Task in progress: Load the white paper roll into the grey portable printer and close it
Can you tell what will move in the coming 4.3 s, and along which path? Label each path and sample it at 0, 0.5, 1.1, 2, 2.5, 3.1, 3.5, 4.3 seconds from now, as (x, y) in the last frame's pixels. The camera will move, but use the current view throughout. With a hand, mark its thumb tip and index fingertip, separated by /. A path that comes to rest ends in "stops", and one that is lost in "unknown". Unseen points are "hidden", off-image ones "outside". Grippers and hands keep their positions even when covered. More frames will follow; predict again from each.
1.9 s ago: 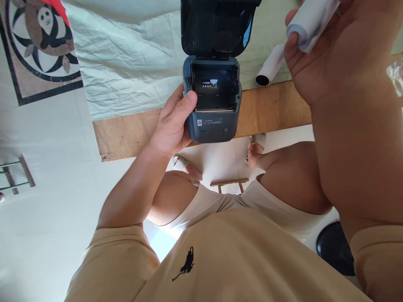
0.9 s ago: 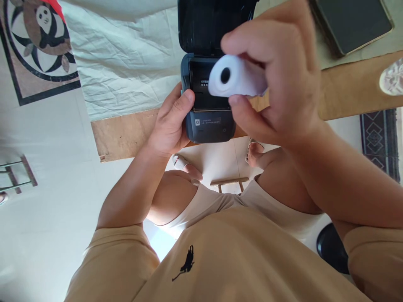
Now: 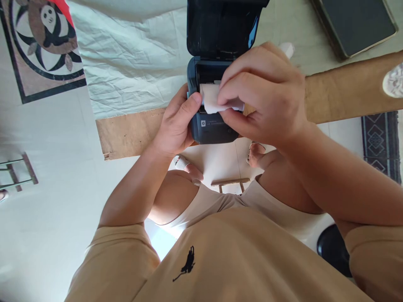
left hand: (200, 84)/(211, 93) (219, 116)/(203, 69) (213, 121)/(201, 69) (213, 123)/(197, 67) (213, 106)/(205, 78) (211, 108)/(204, 82) (214, 104)/(206, 81) (175, 72)/(214, 78)
right hand: (228, 101)/(224, 107) (223, 119)/(225, 116) (301, 42)/(275, 52) (225, 105)/(225, 62) (221, 112)/(223, 63) (220, 111)/(221, 62) (218, 111)/(220, 61) (225, 102)/(218, 52)

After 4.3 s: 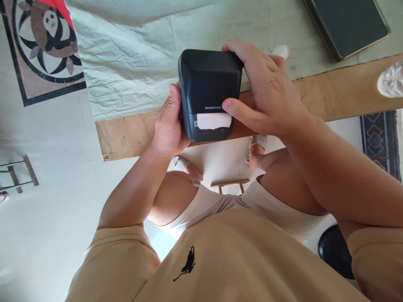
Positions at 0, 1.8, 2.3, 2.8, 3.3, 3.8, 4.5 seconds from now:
grey portable printer: (210, 94) (215, 101) (217, 103) (215, 96) stops
thick white paper roll: hidden (220, 97) (221, 101) (296, 38) (278, 58) (268, 42) (261, 49)
left hand: (172, 74)/(210, 80) (192, 89)/(212, 96) (197, 94)/(208, 107) (187, 78)/(209, 90) (190, 81)/(214, 85) (185, 81)/(209, 94) (189, 86)/(206, 96)
right hand: (221, 103)/(214, 55) (243, 74)/(241, 78) (228, 112)/(219, 92) (296, 27)/(263, 40) (252, 79)/(262, 59) (259, 68)/(258, 21) (297, 69)/(278, 50)

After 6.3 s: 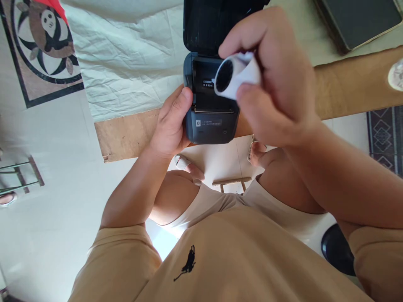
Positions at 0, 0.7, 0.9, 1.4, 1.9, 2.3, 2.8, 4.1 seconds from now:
thin white paper roll with wide black core: (237, 75) (227, 77) (216, 81) (211, 90) (215, 91) (215, 92) (214, 97) (214, 104)
right hand: (244, 90)/(214, 65) (227, 92)/(221, 84) (230, 93)/(219, 87) (230, 85)/(217, 88) (217, 94)/(212, 93) (226, 95)/(217, 88) (222, 96)/(217, 102) (233, 89)/(231, 86)

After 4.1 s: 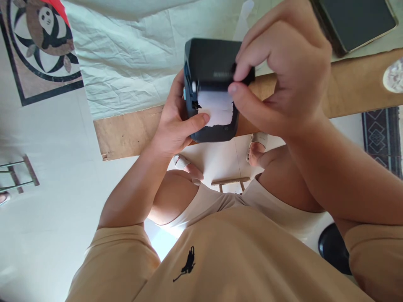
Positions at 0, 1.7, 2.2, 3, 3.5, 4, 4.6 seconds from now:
black smartphone: (358, 20) hidden (311, 36) (310, 40) stops
left hand: (211, 120)/(199, 73) (204, 110)/(204, 88) (204, 108)/(205, 89) (205, 110)/(205, 89) (205, 106)/(205, 87) stops

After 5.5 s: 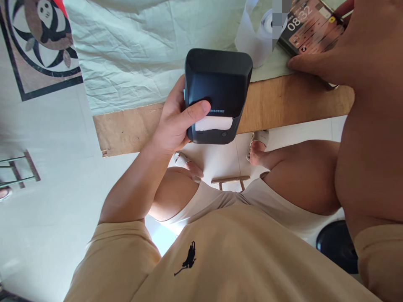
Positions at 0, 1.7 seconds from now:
left hand: (208, 100)/(207, 85) (208, 89)/(211, 81)

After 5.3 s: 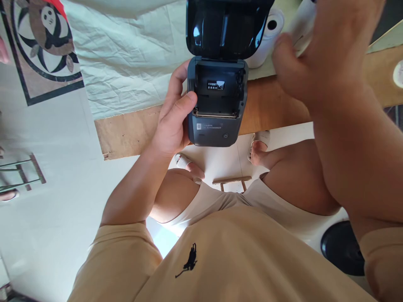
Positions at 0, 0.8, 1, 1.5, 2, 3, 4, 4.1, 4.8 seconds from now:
thick white paper roll: (267, 37) (260, 70) (263, 66) (267, 60) (266, 65) hidden hidden (209, 108) (216, 112)
left hand: (197, 78)/(201, 69) (191, 85)/(200, 73) (191, 83)/(199, 70) (192, 84)/(200, 70) (192, 85)/(199, 71) (192, 83)/(202, 72) (191, 90)/(202, 71) (203, 106)/(202, 66) (208, 117)/(199, 62)

